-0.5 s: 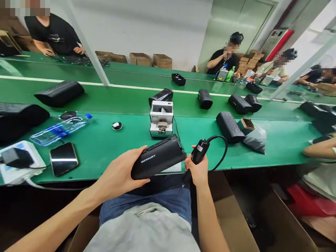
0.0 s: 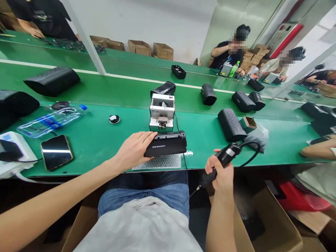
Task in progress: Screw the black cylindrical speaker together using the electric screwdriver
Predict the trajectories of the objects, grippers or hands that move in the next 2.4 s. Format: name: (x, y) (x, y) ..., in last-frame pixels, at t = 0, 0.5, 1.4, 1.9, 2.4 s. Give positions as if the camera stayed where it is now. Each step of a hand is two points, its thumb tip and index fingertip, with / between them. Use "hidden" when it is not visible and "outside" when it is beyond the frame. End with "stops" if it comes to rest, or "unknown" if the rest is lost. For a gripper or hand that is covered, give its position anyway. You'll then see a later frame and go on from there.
black cylindrical speaker: (165, 144) (162, 150) (158, 152) stops
black electric screwdriver: (219, 162) (238, 131) (172, 73) (168, 71) (153, 67)
left hand: (151, 153)/(158, 134) (145, 160)/(158, 147) (147, 164)/(140, 134) stops
right hand: (212, 154)/(215, 151) (251, 116)/(260, 108) (160, 73)/(165, 73) (155, 71)/(161, 72) (138, 68)/(151, 72)

